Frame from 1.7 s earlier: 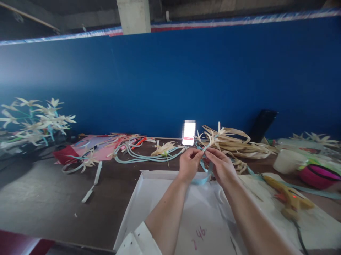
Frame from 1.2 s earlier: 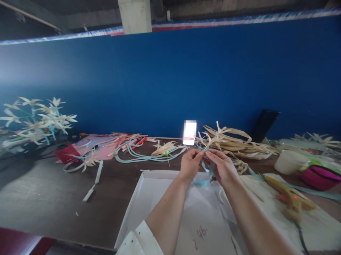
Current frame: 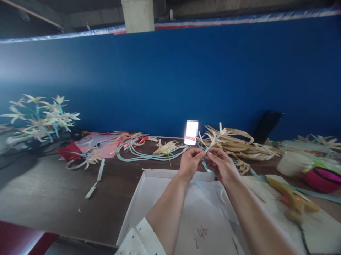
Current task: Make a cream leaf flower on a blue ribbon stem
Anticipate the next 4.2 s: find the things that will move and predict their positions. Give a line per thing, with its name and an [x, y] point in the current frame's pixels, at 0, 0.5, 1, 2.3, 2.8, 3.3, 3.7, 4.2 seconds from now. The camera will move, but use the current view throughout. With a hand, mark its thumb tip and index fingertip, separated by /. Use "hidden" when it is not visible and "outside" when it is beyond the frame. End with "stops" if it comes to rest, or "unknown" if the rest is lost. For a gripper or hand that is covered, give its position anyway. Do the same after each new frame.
cream flower sprig with blue ribbon stem: [210, 145] [213, 148] [206, 143] [208, 146] [207, 146] [209, 147] [209, 146] [203, 144]
right hand: [208, 152]/[209, 151] [211, 155]/[208, 151] [213, 148]/[208, 147] [205, 154]/[206, 156] [205, 154]/[207, 157] [206, 154]/[206, 155] [206, 153]/[205, 149] [207, 152]/[206, 151]

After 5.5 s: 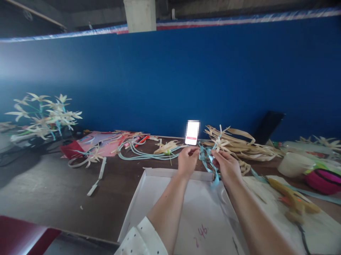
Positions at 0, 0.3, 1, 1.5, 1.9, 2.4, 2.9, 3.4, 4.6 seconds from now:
cream flower sprig with blue ribbon stem: [216, 147] [212, 145] [206, 148] [207, 147] [215, 148] [213, 148] [213, 148] [212, 148] [210, 147]
left hand: [201, 151]/[203, 150] [202, 150]/[202, 147] [202, 152]/[199, 156] [202, 151]/[201, 155] [206, 155]/[203, 158] [188, 149]/[189, 152] [166, 144]/[165, 144] [162, 150]/[161, 149] [191, 154]/[192, 151]
right hand: [213, 150]/[212, 152] [211, 151]/[208, 154] [206, 155]/[205, 158] [207, 154]/[205, 157] [215, 149]/[215, 153] [212, 152]/[210, 155] [210, 153]/[207, 157] stops

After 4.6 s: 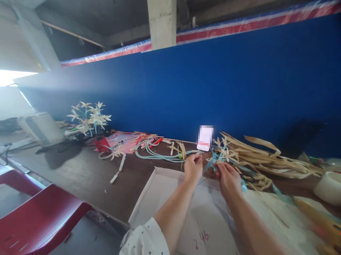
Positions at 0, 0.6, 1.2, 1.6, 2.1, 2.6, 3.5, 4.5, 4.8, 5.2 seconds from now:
cream flower sprig with blue ribbon stem: [220, 154] [215, 156] [213, 158] [210, 157] [210, 157] [207, 156] [207, 156] [207, 155] stops
left hand: [200, 159]/[202, 157] [211, 162]/[211, 166] [208, 164]/[207, 168] [206, 164]/[206, 166] [205, 163]/[206, 164] [203, 164]/[206, 163] [203, 165]/[204, 167] [205, 163]/[205, 165] [205, 163]/[206, 165] [207, 163]/[205, 165]
right hand: [217, 160]/[216, 163] [212, 163]/[210, 162] [211, 162]/[209, 164] [209, 163]/[206, 164] [209, 164]/[206, 167] [209, 164]/[207, 168] [209, 164]/[206, 167] [208, 163]/[206, 164] [208, 163]/[207, 163] [209, 162]/[210, 163]

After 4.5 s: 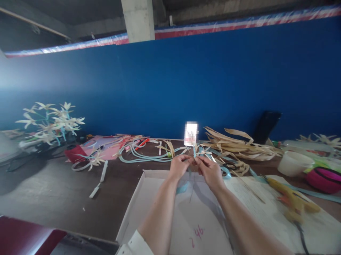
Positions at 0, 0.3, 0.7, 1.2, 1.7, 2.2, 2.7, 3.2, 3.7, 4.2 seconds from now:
cream flower sprig with blue ribbon stem: [194, 150] [195, 150] [195, 148] [190, 148] [186, 148] [194, 151] [195, 151] stops
left hand: [193, 159]/[193, 161] [194, 159]/[195, 160] [196, 158]/[194, 160] [193, 156]/[192, 157] [190, 154]/[189, 156] [194, 160]/[194, 161] [197, 160]/[195, 162] stops

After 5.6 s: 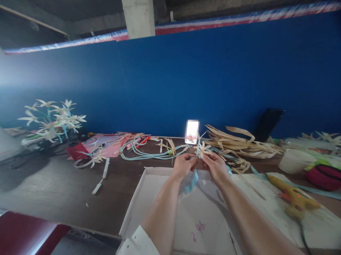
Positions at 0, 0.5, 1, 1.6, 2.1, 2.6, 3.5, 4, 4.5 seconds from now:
cream flower sprig with blue ribbon stem: [200, 150] [198, 149] [197, 149] [195, 149] [196, 149] [196, 149] [193, 153] [184, 147] [172, 140]
left hand: [197, 159]/[198, 159] [196, 158]/[197, 158] [195, 156]/[196, 158] [195, 154]/[195, 156] [197, 154]/[196, 155] [196, 154]/[196, 155] [197, 159]/[197, 162] [190, 156]/[191, 157] [176, 145]/[176, 144]

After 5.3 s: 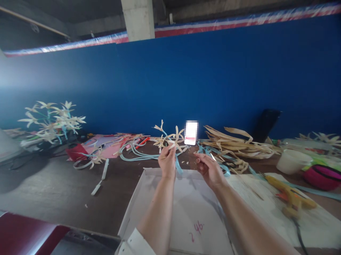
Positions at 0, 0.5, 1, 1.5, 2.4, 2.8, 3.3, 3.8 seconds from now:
cream flower sprig with blue ribbon stem: [170, 142] [165, 143] [161, 145] [163, 146] [160, 149] stops
left hand: [176, 146]/[175, 144] [170, 146]/[170, 146] [164, 149]/[165, 149] [166, 153]/[167, 153] [164, 160]/[165, 160] [166, 156]/[164, 155] [177, 152]/[177, 152] [184, 156]/[185, 157]
right hand: [200, 156]/[197, 154] [199, 155]/[195, 155] [197, 157]/[193, 158] [186, 169]/[183, 169] [184, 171]/[181, 171] [186, 168]/[183, 168] [207, 152]/[205, 151] [224, 148]/[225, 147]

